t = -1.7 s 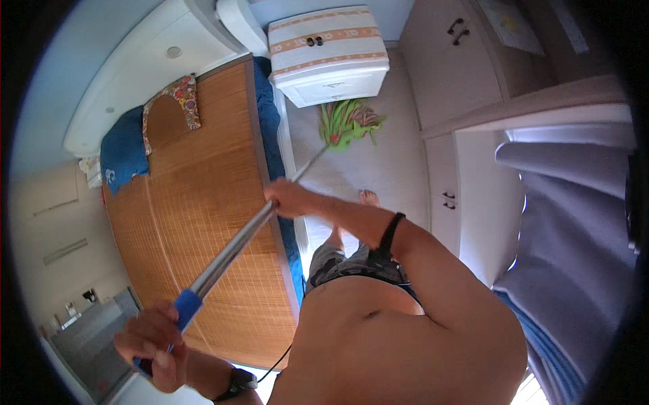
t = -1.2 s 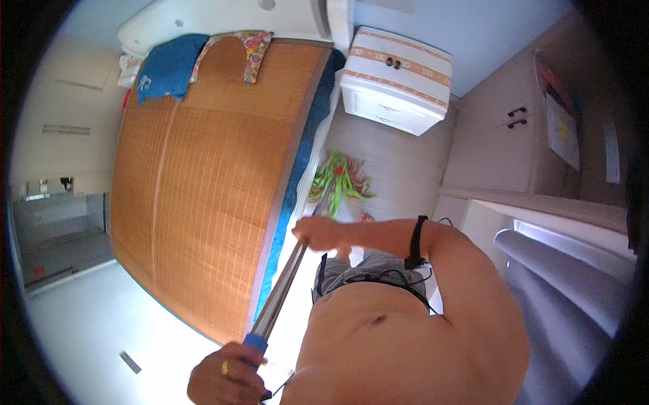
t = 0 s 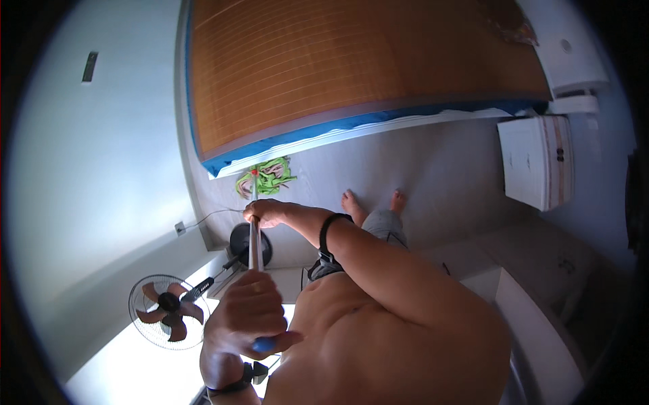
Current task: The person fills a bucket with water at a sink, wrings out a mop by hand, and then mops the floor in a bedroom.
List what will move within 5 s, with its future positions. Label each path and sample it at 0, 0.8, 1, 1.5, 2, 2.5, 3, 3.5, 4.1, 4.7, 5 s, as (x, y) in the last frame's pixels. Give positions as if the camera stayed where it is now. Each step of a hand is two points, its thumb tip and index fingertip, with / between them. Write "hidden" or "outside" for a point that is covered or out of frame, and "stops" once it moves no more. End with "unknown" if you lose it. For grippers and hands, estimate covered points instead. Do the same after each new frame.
mop with green strip head and metal handle: (255, 213) (410, 171) (327, 196) (242, 235) (444, 191) (306, 251) (362, 242) (226, 254) (171, 254) (250, 185) (222, 177)
left hand: (304, 334)/(274, 330) (348, 242)/(345, 231) (190, 281)/(190, 270) (157, 376)/(158, 367) (362, 240)/(367, 235) outside (249, 324)/(249, 312) (134, 307)/(133, 304) (122, 320)/(118, 306) (168, 211)/(171, 207) (145, 197)/(149, 193)
right hand: (256, 223)/(252, 223) (421, 167)/(425, 167) (333, 200)/(335, 198) (242, 247)/(239, 247) (432, 186)/(437, 186) (283, 253)/(275, 250) (370, 232)/(374, 228) (265, 238)/(269, 237) (213, 243)/(211, 240) (307, 179)/(309, 177) (275, 176)/(277, 174)

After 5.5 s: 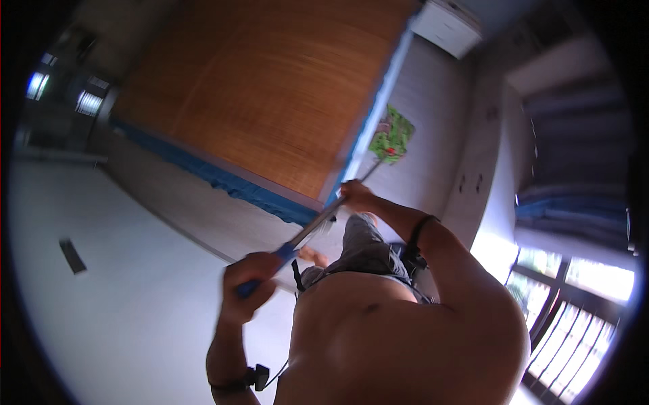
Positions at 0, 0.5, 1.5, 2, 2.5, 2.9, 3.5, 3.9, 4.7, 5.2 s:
mop with green strip head and metal handle: (343, 199) (358, 241) (400, 237) (403, 242) (308, 286) (313, 320) (269, 334) (226, 309) (210, 322) (132, 233)
left hand: (272, 284)/(270, 275) (230, 347)/(222, 327) (302, 285)/(290, 266) (336, 264)/(329, 251) (174, 298)/(185, 269) (222, 319)/(228, 309) (158, 378)/(178, 370) (222, 371)/(230, 356) (114, 347)/(135, 352) (122, 257)/(123, 261)
right hand: (340, 200)/(344, 197) (331, 248)/(327, 242) (349, 237)/(346, 228) (376, 232)/(378, 230) (291, 256)/(293, 255) (311, 291)/(312, 291) (281, 281)/(282, 283) (239, 261)/(237, 263) (250, 285)/(250, 290) (153, 213)/(151, 214)

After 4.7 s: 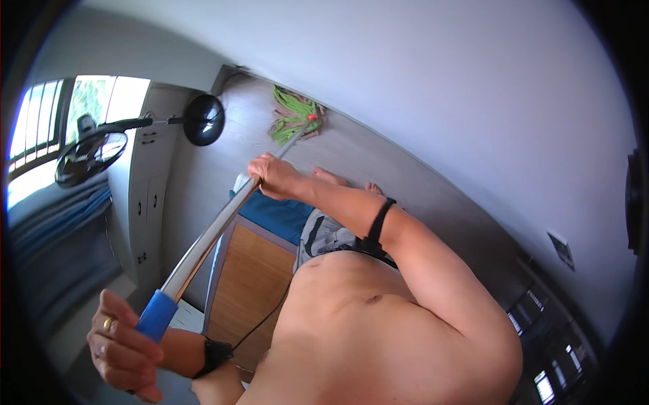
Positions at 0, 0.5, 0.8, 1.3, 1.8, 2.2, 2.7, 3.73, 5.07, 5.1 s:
mop with green strip head and metal handle: (259, 177) (464, 237) (455, 237) (238, 208) (247, 249) (273, 261) (250, 204) (408, 318) (397, 312) (389, 307)
left hand: (163, 404)/(147, 374) (446, 264)/(444, 261) (441, 276)/(434, 271) outside outside outside (345, 272)/(339, 283) (489, 390)/(486, 392) outside outside
right hand: (260, 180)/(256, 177) (446, 226)/(449, 226) (437, 227)/(440, 228) (249, 200)/(248, 198) (281, 242)/(278, 239) (317, 238)/(312, 239) (262, 177)/(255, 179) (411, 278)/(409, 278) (410, 281)/(406, 279) (399, 274)/(395, 272)

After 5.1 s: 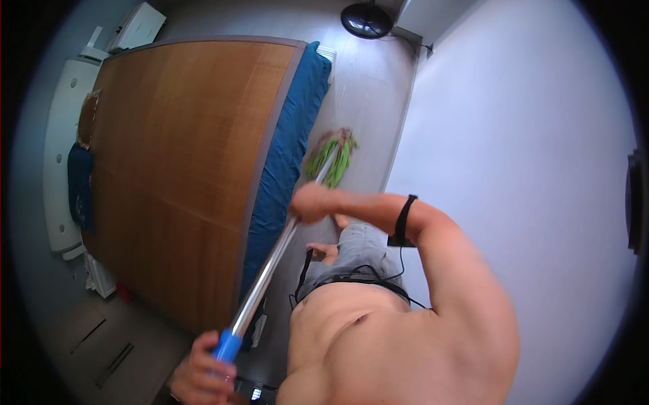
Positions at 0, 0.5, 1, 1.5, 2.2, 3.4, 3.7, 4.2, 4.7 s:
mop with green strip head and metal handle: (302, 208) (353, 172) (253, 329) (284, 309) (316, 351) (314, 383) (307, 384) (296, 400) (298, 370)
left hand: (237, 404)/(222, 399) (323, 278)/(321, 280) outside outside outside outside outside outside unknown
right hand: (303, 220)/(301, 215) (359, 158)/(355, 150) (239, 333)/(238, 328) (272, 312)/(271, 307) (306, 287)/(312, 286) (296, 330)/(299, 334) (289, 343)/(290, 343) (289, 374)/(290, 376) (293, 369)/(296, 371)

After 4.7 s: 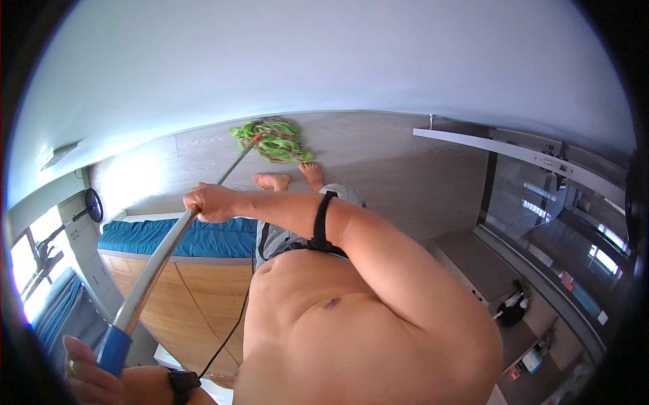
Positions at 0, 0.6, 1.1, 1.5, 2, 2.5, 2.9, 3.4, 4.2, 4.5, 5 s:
mop with green strip head and metal handle: (198, 206) (379, 178) (185, 237) (131, 254) (222, 287) (224, 297) (226, 287) (367, 322) (318, 259) (367, 278) (494, 242)
right hand: (198, 215)/(198, 210) (371, 178)/(378, 176) (236, 217)/(234, 215) (168, 240)/(166, 240) (272, 273)/(272, 274) (276, 260)/(278, 265) (243, 251)/(237, 253) (365, 281)/(362, 279) (294, 226)/(289, 226) (327, 244)/(325, 243) (461, 223)/(462, 221)

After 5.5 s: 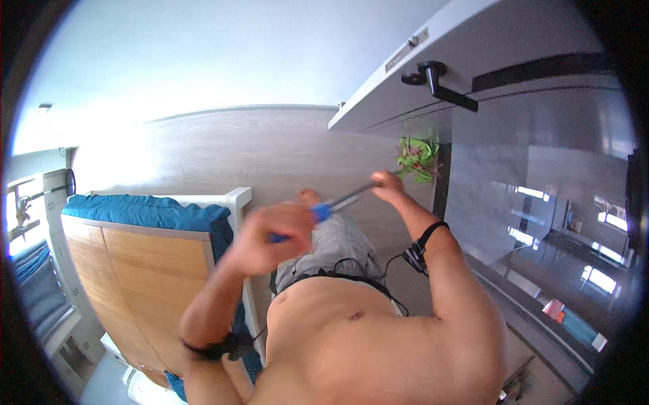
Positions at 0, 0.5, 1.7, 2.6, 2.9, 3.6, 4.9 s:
mop with green strip head and metal handle: (372, 184) (244, 224) (329, 258) (326, 281) (254, 361) (242, 342) outside
left hand: (302, 251)/(300, 252) outside outside (273, 389)/(273, 383) outside outside outside
right hand: (372, 187)/(377, 181) (225, 226)/(228, 218) (284, 259)/(286, 251) (344, 248)/(344, 244) (272, 338)/(269, 332) (267, 291)/(258, 289) (292, 382)/(290, 383)

